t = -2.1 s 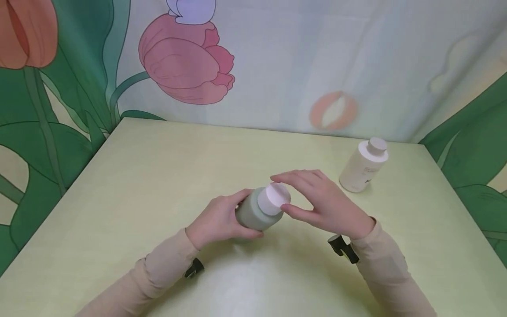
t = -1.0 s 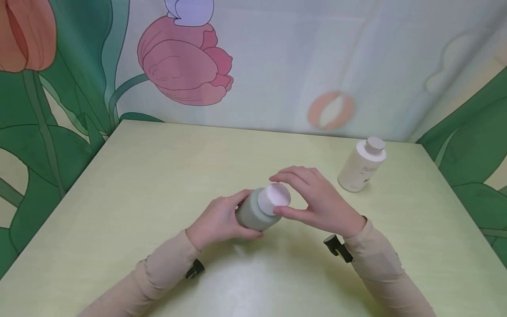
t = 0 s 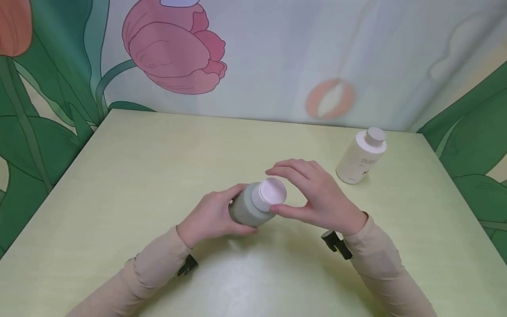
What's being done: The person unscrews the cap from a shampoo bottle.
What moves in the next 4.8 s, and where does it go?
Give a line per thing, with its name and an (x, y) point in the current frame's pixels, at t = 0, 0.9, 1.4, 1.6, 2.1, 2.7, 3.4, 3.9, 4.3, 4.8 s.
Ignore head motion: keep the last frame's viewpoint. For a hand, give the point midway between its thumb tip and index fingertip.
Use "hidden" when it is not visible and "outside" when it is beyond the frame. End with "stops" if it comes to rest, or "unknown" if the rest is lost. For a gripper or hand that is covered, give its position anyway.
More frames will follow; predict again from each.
gray-green shampoo bottle: (250, 205) (250, 206) (251, 208) (253, 210) (252, 211) (246, 207) (164, 170) (165, 170) (165, 175) (164, 176)
pale pink bottle cap: (271, 193) (271, 194) (272, 199) (272, 202) (276, 207) (279, 185) (222, 168) (213, 182) (214, 188) (214, 188)
left hand: (250, 205) (250, 205) (251, 207) (251, 206) (252, 209) (244, 206) (170, 163) (171, 162) (168, 165) (161, 161)
right hand: (262, 188) (260, 191) (261, 195) (263, 197) (274, 202) (268, 181) (209, 168) (207, 181) (208, 185) (209, 180)

